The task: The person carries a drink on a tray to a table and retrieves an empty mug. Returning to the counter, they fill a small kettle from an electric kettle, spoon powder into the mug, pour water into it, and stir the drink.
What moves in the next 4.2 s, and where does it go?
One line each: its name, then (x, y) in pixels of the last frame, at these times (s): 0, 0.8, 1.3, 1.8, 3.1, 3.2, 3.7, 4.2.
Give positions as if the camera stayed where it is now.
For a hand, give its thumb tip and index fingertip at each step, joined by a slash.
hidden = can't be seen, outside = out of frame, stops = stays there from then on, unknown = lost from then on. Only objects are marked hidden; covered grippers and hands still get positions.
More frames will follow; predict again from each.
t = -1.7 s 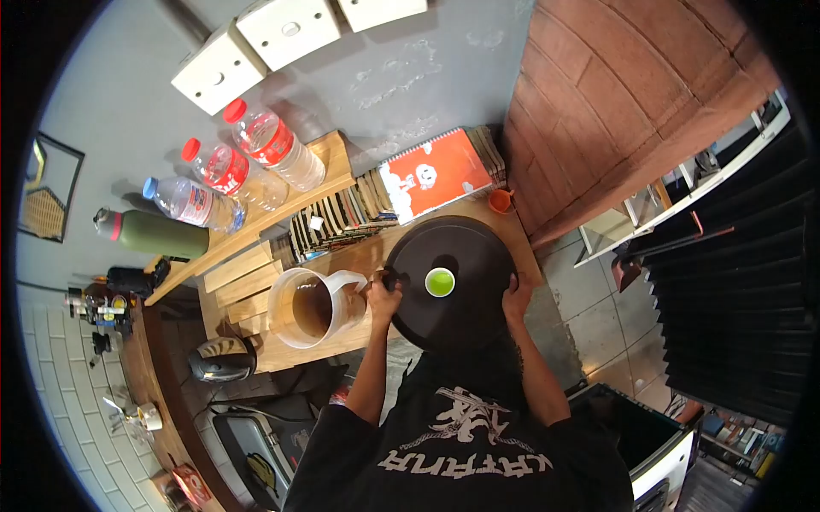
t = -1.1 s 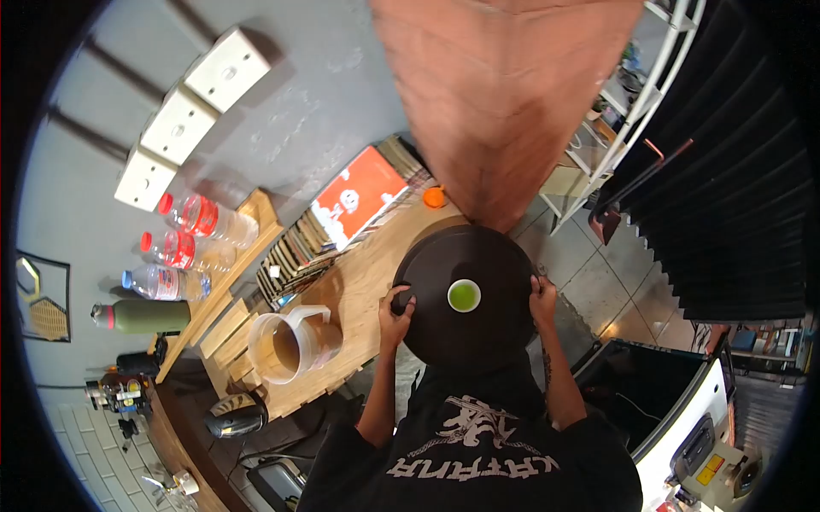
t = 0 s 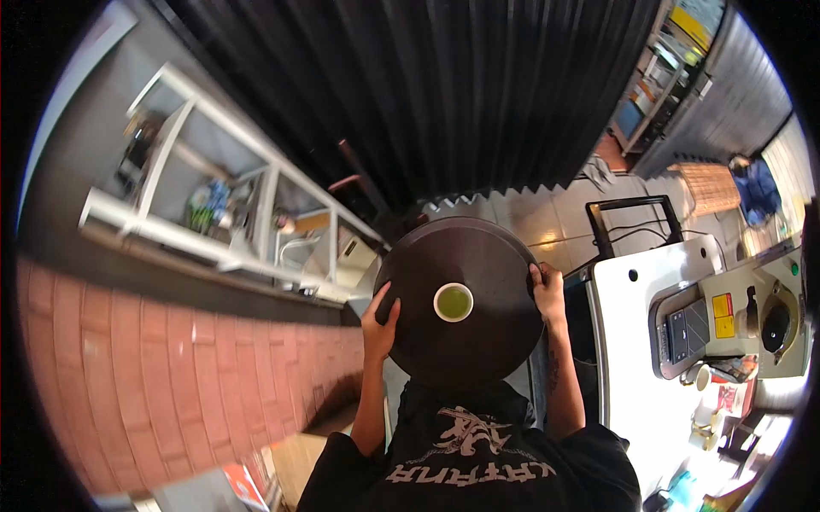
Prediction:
round dark serving tray: (460, 302) (557, 161) (628, 137) (675, 147) (760, 209) (764, 217) (784, 260) (788, 317)
teal cup with white interior: (452, 302) (552, 155) (621, 127) (672, 140) (760, 206) (764, 214) (784, 259) (789, 315)
left hand: (400, 302)/(390, 284) (528, 124)/(530, 113) (611, 104)/(614, 100) (670, 120)/(674, 120) (762, 191)/(763, 194) (766, 199)/(767, 202) (788, 246)/(788, 249) (793, 304)/(793, 307)
right hand: (533, 264)/(536, 277) (608, 197)/(610, 205) (662, 181)/(658, 188) (692, 193)/(687, 194) (765, 245)/(761, 244) (768, 252)/(764, 251) (784, 291)/(781, 288) (782, 345)/(780, 342)

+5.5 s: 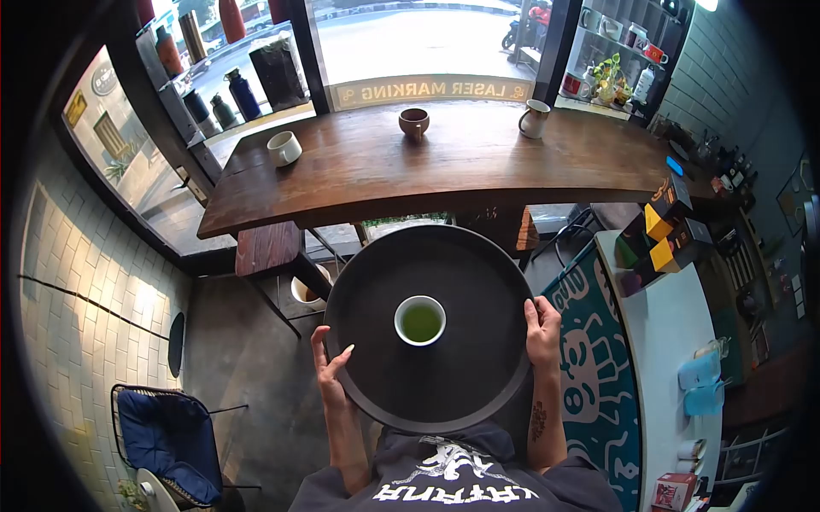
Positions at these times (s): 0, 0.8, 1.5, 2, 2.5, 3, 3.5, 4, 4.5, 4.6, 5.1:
round dark serving tray: (428, 328) (409, 211) (404, 201) (413, 202) (420, 200) (422, 209) stops
teal cup with white interior: (419, 320) (393, 203) (393, 198) (400, 199) (410, 196) (409, 204) (409, 204) (409, 203) (417, 172) (419, 175) (538, 132)
tall cream mug with gold handle: (534, 119) (534, 119) (534, 119) (534, 119) (534, 119) (535, 121) (515, 122) (494, 122) stops
left hand: (350, 355)/(323, 323) (334, 247)/(318, 231) (332, 229)/(328, 220) (344, 226)/(353, 225) (355, 224)/(360, 223) (360, 222)/(361, 222) stops
right hand: (529, 300)/(525, 312) (480, 181)/(483, 190) (473, 177)/(482, 186) (479, 178)/(489, 184) (484, 175)/(497, 182) (530, 128)/(548, 117) (506, 133)/(518, 117) (494, 134)/(507, 117) (422, 193)/(416, 156) (423, 192)/(419, 159) (530, 141)/(542, 124)

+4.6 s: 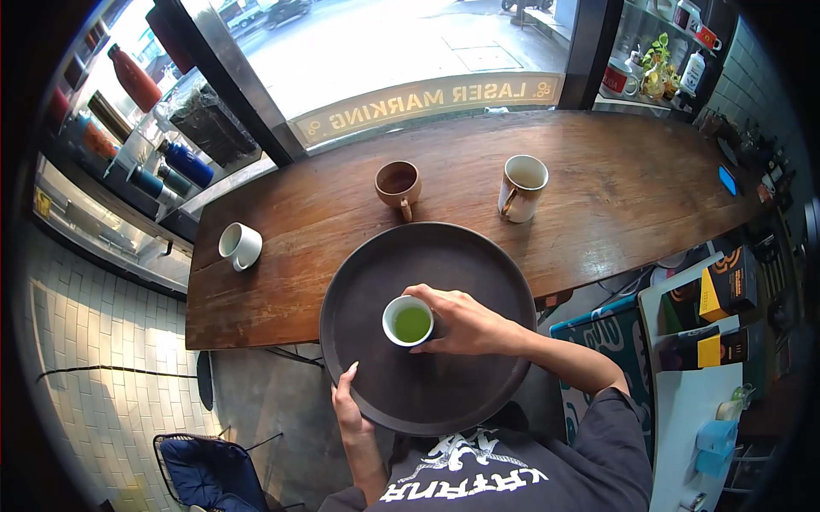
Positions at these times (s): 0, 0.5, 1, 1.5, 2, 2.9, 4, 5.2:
round dark serving tray: (427, 328) (428, 327) (429, 328) (429, 330) (428, 329) (428, 328) (382, 462) (311, 454)
teal cup with white interior: (407, 321) (596, 232) (606, 164) (597, 161) stops
tall cream mug with gold handle: (521, 188) (521, 188) (521, 188) (521, 188) (521, 188) (520, 204) (365, 489) (291, 377)
left hand: (351, 369)/(358, 356) (348, 369)/(355, 357) (348, 371)/(355, 359) (349, 371)/(357, 360) (347, 368)/(355, 356) (341, 367)/(355, 353) (337, 499)/(343, 490) (304, 484)/(312, 481)
right hand: (416, 350)/(405, 294) (581, 250)/(602, 211) (593, 167)/(612, 159) (589, 166)/(610, 157) (502, 240)/(511, 218) (522, 213)/(522, 229) (382, 506)/(384, 499) (293, 381)/(300, 386)

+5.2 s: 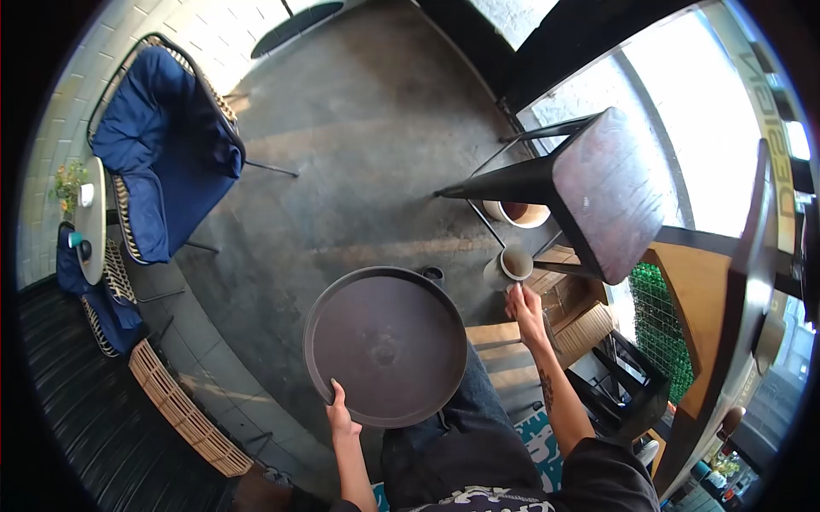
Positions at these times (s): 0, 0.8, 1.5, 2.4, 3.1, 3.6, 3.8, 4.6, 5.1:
round dark serving tray: (384, 347) (428, 350) (422, 344) (324, 471) outside outside outside outside outside
tall cream mug with gold handle: (510, 266) (544, 221) (553, 214) (282, 485) outside outside outside outside outside
left hand: (334, 381)/(338, 372) (376, 366)/(378, 362) (373, 372)/(379, 365) (332, 503)/(339, 484) outside outside outside outside outside
right hand: (515, 284)/(514, 300) (539, 212)/(554, 220) (545, 221)/(553, 219) (297, 510)/(311, 509) outside outside outside outside outside

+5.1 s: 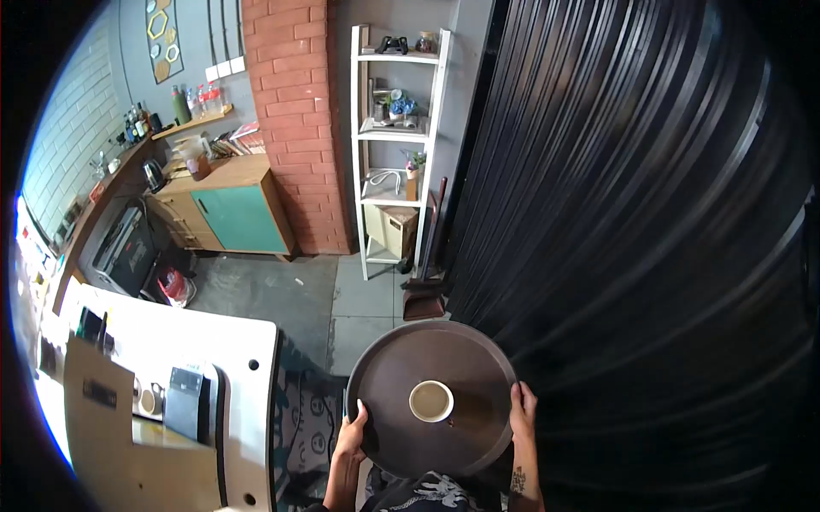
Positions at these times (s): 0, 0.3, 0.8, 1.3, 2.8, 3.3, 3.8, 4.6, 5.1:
round dark serving tray: (433, 399) (414, 319) (343, 233) (258, 208) (229, 176) (234, 172) (233, 173) hidden hidden
tall cream mug with gold handle: (430, 402) (416, 323) (347, 231) (263, 209) (229, 177) (231, 167) (232, 169) (129, 270) (128, 330)
left hand: (361, 401)/(373, 405) (346, 323)/(359, 331) (302, 263)/(313, 269) (233, 247)/(246, 250) (206, 192)/(215, 200) (212, 188)/(218, 203) (201, 199)/(211, 208) (134, 274)/(133, 286) (133, 326)/(137, 342)
right hand: (512, 385)/(508, 388) (495, 307)/(494, 308) (392, 193)/(397, 203) (287, 169)/(294, 175) (255, 163)/(258, 162) (235, 170)/(237, 167) (235, 173)/(234, 178) (136, 264)/(141, 256) (127, 316)/(131, 311)

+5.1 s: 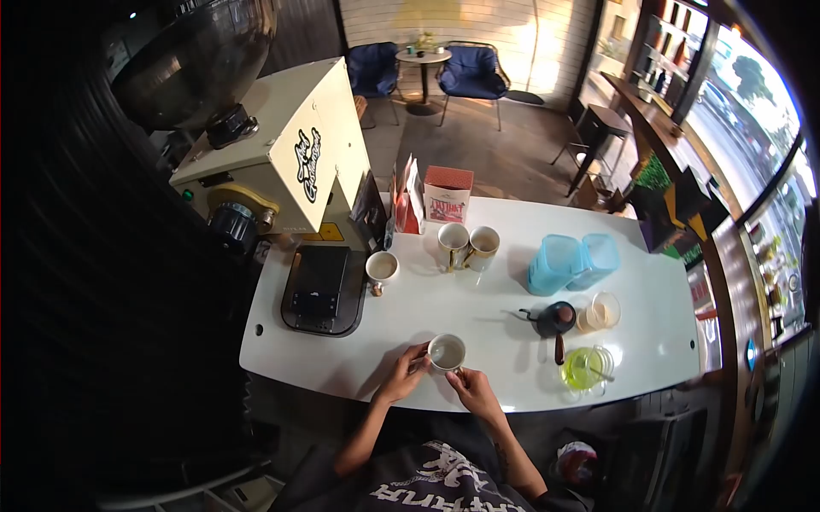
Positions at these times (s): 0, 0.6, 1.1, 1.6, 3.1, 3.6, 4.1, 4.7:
tall cream mug with gold handle: (446, 353) (414, 336) (381, 312) (372, 305) (367, 300) stops
cream mug with gold handle: (452, 243) (452, 243) (452, 243) (452, 243) (453, 240) (450, 270) (444, 323) (460, 333)
cream mug with gold handle: (482, 247) (482, 247) (482, 247) (482, 247) (484, 245) (480, 267) (480, 320) (493, 350)
left hand: (432, 361)/(431, 344) (404, 345)/(400, 331) (379, 321)/(371, 306) (370, 314)/(360, 299) (461, 264)/(461, 262) (456, 293)/(455, 302) (439, 343)/(432, 352) (452, 354)/(444, 362)
right hand: (447, 371)/(458, 386) (418, 355)/(432, 362) (385, 331)/(401, 334) (379, 322)/(390, 322) (472, 257)/(462, 264) (475, 281)/(476, 289) (478, 341)/(479, 344) (499, 373)/(501, 371)

